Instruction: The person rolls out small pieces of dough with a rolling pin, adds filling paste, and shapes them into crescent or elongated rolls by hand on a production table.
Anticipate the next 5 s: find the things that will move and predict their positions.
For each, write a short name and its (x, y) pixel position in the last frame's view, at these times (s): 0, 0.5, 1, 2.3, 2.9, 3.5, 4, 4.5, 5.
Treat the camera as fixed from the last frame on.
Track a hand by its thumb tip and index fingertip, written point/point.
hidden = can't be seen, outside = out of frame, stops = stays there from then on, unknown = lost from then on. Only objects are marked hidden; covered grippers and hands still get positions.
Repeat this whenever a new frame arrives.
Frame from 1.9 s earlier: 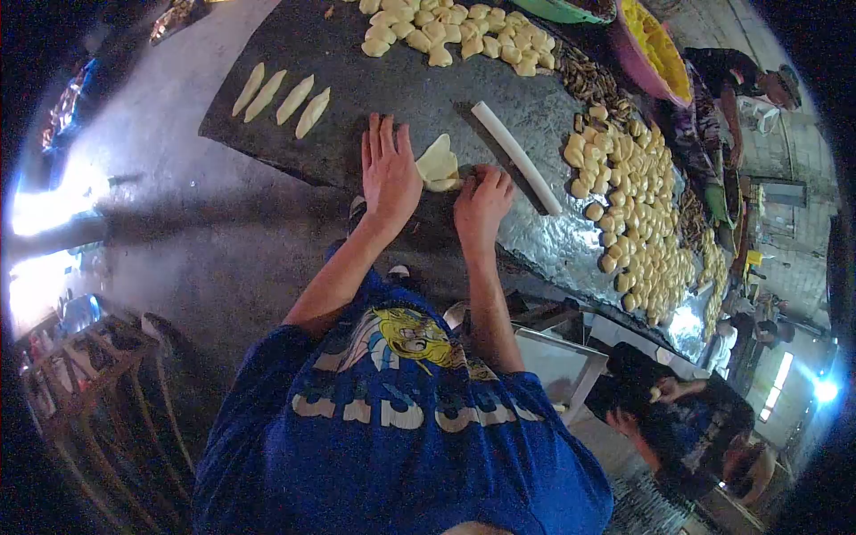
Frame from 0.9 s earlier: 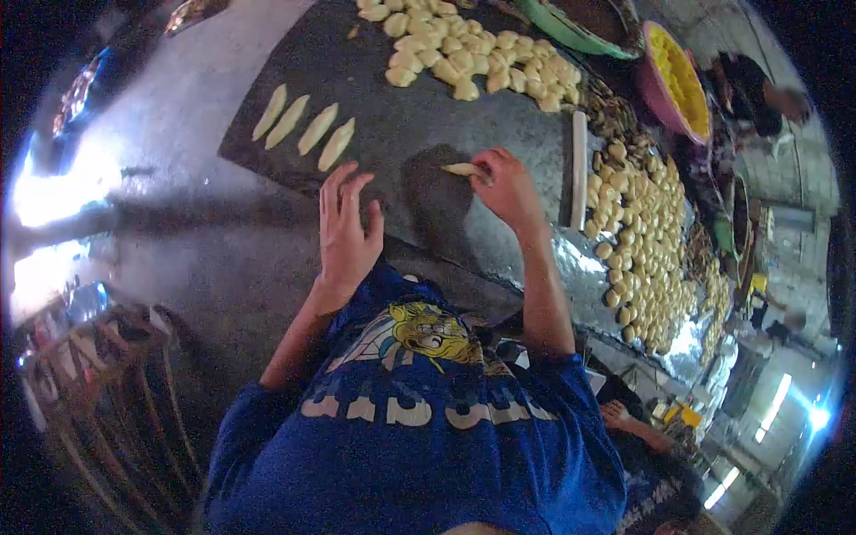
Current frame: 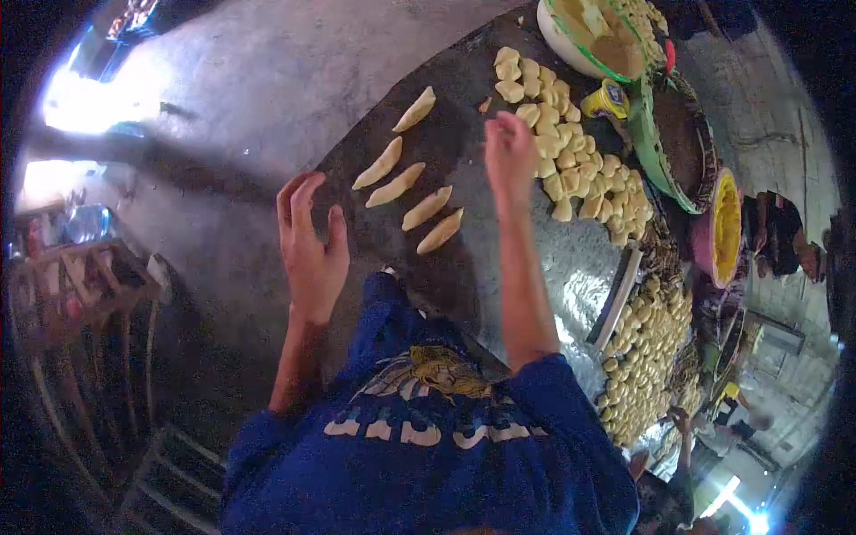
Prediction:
filled dough roll: (510, 91) (508, 61) (550, 86) (580, 323) (655, 227) (690, 165) (521, 307) (557, 291) (549, 282)
left hand: (333, 209)/(321, 177) (396, 201)/(396, 165) (461, 192)/(462, 152) (592, 339)/(595, 323) (554, 225)/(567, 208) (566, 238)/(575, 233) (506, 298)/(512, 299) (548, 270)/(556, 274) (537, 262)/(543, 265)
right hand: (486, 124)/(500, 115) (507, 54)/(517, 45) (538, 99)/(553, 83) (615, 347)/(596, 321) (666, 115)/(670, 119) (706, 151)/(684, 155) (529, 307)/(515, 299) (657, 254)/(662, 240) (676, 252)/(676, 245)

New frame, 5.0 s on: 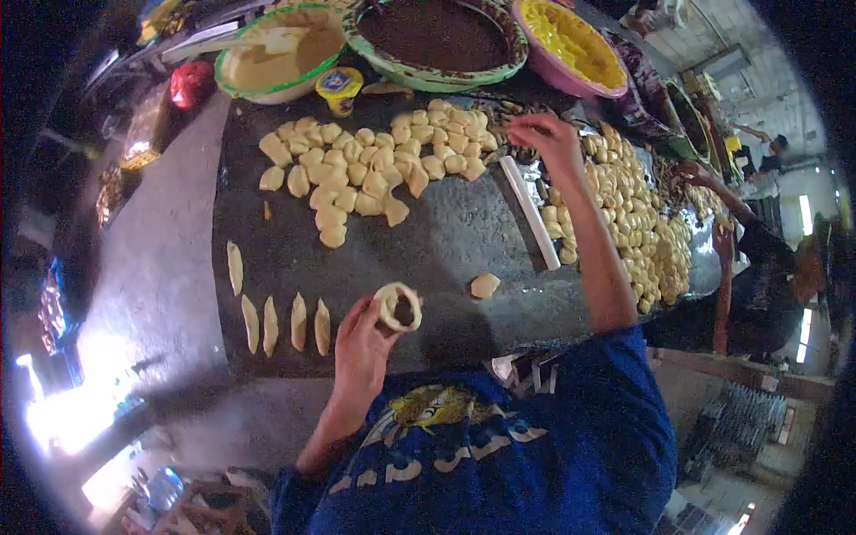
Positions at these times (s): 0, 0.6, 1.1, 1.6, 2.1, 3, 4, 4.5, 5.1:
white rolling pin: (531, 211) (531, 211) (531, 211) (531, 211) (531, 211) (531, 211) (532, 214) (457, 323) (443, 303)
filled dough roll: (397, 306) (448, 314) (475, 326) (456, 332) (419, 324) (470, 332) (452, 321) stops
small dough lump: (484, 285) (484, 285) (484, 285) (470, 315) (474, 193) hidden hidden hidden hidden
brown filling slice: (506, 135) (463, 330) (493, 340) hidden hidden hidden hidden hidden hidden
left hand: (373, 303)/(388, 294) (434, 324)/(439, 308) (477, 340)/(484, 326) (477, 342)/(465, 330) (419, 331)/(419, 314) (468, 349)/(468, 335) (441, 355)/(432, 327) (432, 358)/(433, 331) (432, 300)/(417, 264)
right hand: (518, 130)/(513, 124) (473, 337)/(473, 328) (497, 361)/(502, 362) (492, 322)/(487, 312) (480, 206)/(469, 186) (492, 336)/(489, 327) (522, 269)/(533, 247) (485, 332)/(477, 314) (463, 297)/(468, 261)

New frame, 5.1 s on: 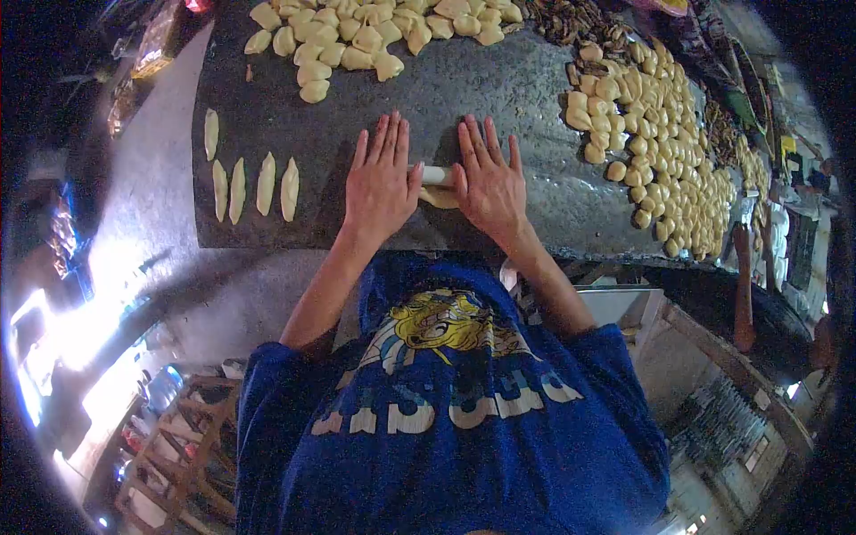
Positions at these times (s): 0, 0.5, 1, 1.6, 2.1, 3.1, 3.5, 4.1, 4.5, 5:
white rolling pin: (435, 175) (448, 138) (438, 197) (435, 179) (442, 183) (561, 105) stops
filled dough roll: (437, 197) (437, 197) (437, 197) (437, 197) (437, 197) (443, 179) (452, 128) (378, 115) (228, 118) (228, 118)
filled dough roll: (258, 41) (258, 41) (258, 41) (258, 41) (258, 41) (258, 41) (258, 41) (258, 41) (258, 41) (219, 91)
left hand: (417, 165)/(402, 120) (422, 90)/(407, 44) (405, 201)/(394, 163) (396, 198)/(401, 166) (401, 224)/(405, 189) (399, 165)/(383, 141) (419, 50)/(412, 31) (273, 230)/(248, 215) (190, 263)/(163, 258) (204, 197)/(175, 183)
right hand: (456, 166)/(466, 125) (476, 143)/(472, 105) (483, 233)/(487, 195) (490, 207)/(481, 180) (510, 224)/(504, 201) (478, 182)/(491, 171) (515, 95)/(535, 91) (370, 115)/(360, 95) (239, 82)/(236, 68) (227, 93)/(217, 83)

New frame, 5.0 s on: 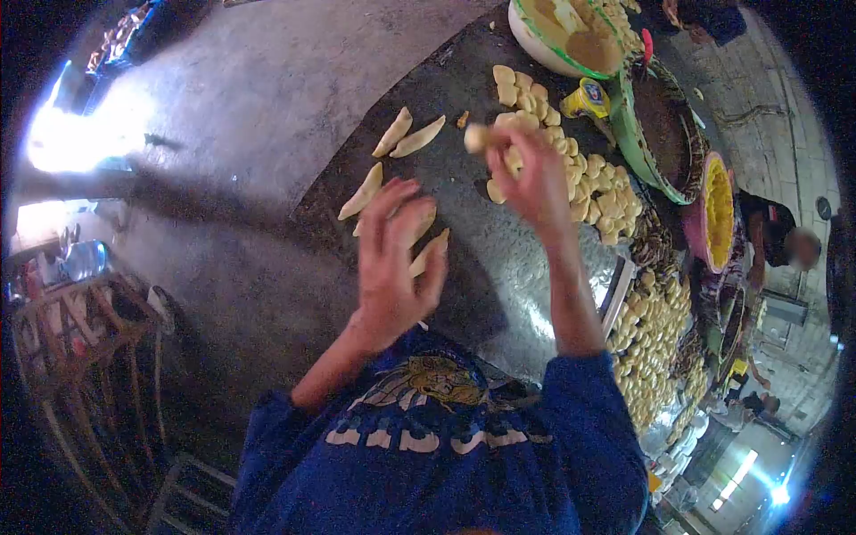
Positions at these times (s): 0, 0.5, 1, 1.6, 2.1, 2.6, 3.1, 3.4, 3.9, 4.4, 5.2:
filled dough roll: (477, 138) (542, 283) (617, 206) (666, 147) (506, 286) (533, 271) (516, 269) (536, 289) (566, 362) (551, 385) (517, 348)
brown filling slice: hidden hidden hidden hidden hidden hidden (645, 263) (635, 290) (580, 372) hidden hidden
left hand: (437, 239)/(431, 203) (573, 299)/(578, 274) (531, 250)/(545, 211) (531, 243)/(543, 234) (499, 278)/(506, 274) (534, 253)/(539, 253) (515, 246)/(522, 246) (535, 263)/(542, 263) (577, 358)/(580, 351) (566, 399)/(564, 393) (513, 347)/(515, 341)
right hand: (490, 154)/(490, 136) (593, 302)/(564, 271) (668, 110)/(669, 114) (689, 131)/(671, 144) (530, 285)/(520, 277) (596, 279)/(596, 267) (645, 259)/(647, 260) (628, 295)/(633, 287) (567, 397)/(582, 393) (574, 406)/(579, 394) (538, 364)/(534, 356)

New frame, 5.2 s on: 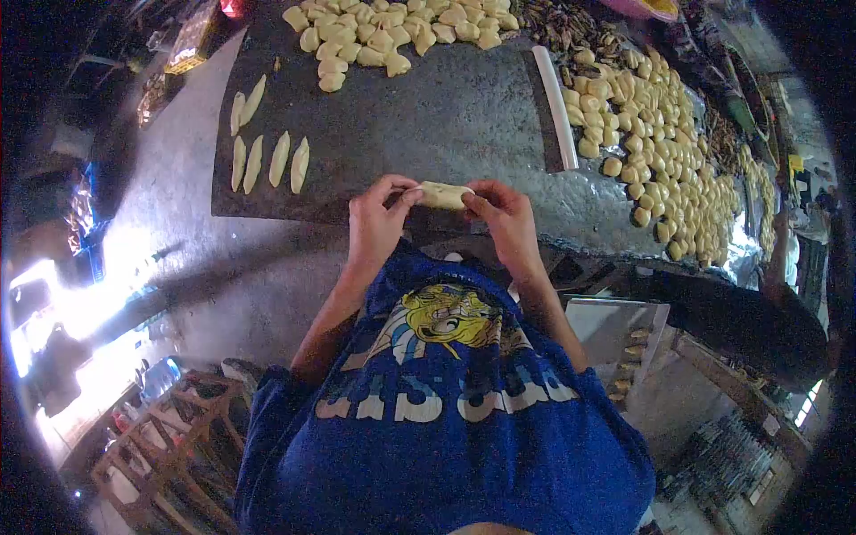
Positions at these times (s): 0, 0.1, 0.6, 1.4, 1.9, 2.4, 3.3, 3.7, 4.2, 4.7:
white rolling pin: (556, 107) (556, 107) (556, 107) (553, 99) (433, 179) (440, 153) (436, 187) (430, 178) (435, 165) (432, 129)
left hand: (413, 192)/(412, 185) (410, 187)/(408, 180) (439, 217)/(448, 178) (463, 214)/(473, 180) (412, 203)/(407, 160) (420, 129)/(405, 91) (406, 197)/(395, 167) (395, 194)/(398, 160) (402, 157)/(384, 123) (395, 89)/(375, 54)
right hand: (466, 196)/(464, 192) (469, 188)/(470, 185) (471, 189)/(474, 174) (550, 132)/(564, 122) (475, 195)/(454, 167) (458, 131)/(470, 95) (482, 214)/(478, 176) (486, 191)/(472, 170) (470, 165)/(475, 131) (462, 106)/(463, 75)

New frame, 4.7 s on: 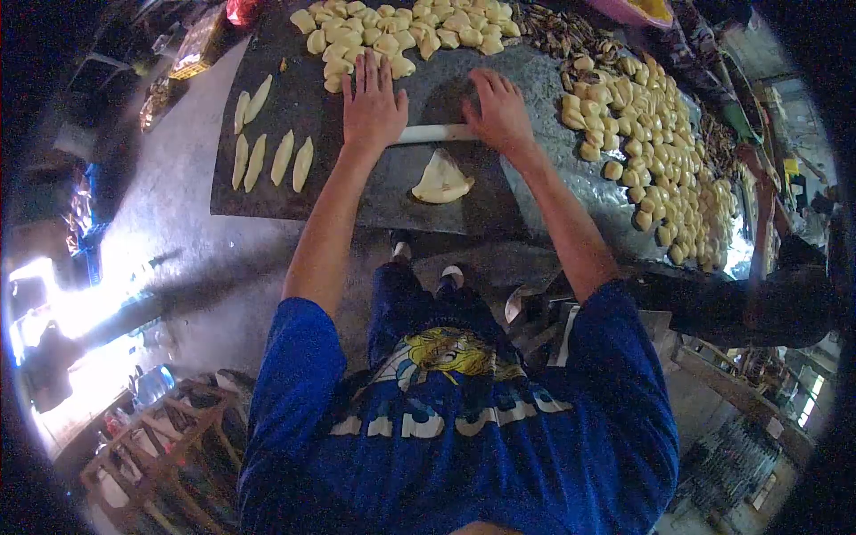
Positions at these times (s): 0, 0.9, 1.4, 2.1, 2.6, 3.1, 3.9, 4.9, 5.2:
white rolling pin: (436, 132) (431, 188) (417, 164) (424, 190) (484, 135) (519, 80) stops
filled dough roll: (440, 181) (440, 181) (440, 181) (440, 181) (440, 181) (441, 182) (235, 102) stops
small dough lump: hidden hidden hidden hidden hidden hidden hidden (309, 46) (271, 42)
left hand: (401, 91)/(382, 55) (403, 210)/(399, 184) (401, 194)/(399, 157) (399, 220)/(401, 190) (419, 223)/(416, 197) (414, 194)/(403, 179) (353, 64)/(336, 41) (216, 204)/(195, 191) (237, 128)/(214, 105)
right hand: (466, 108)/(467, 78) (492, 219)/(486, 181) (488, 183)/(476, 154) (504, 202)/(482, 185) (519, 188)/(517, 167) (469, 183)/(473, 165) (452, 111)/(454, 90) (315, 45)/(300, 40) (278, 49)/(267, 38)

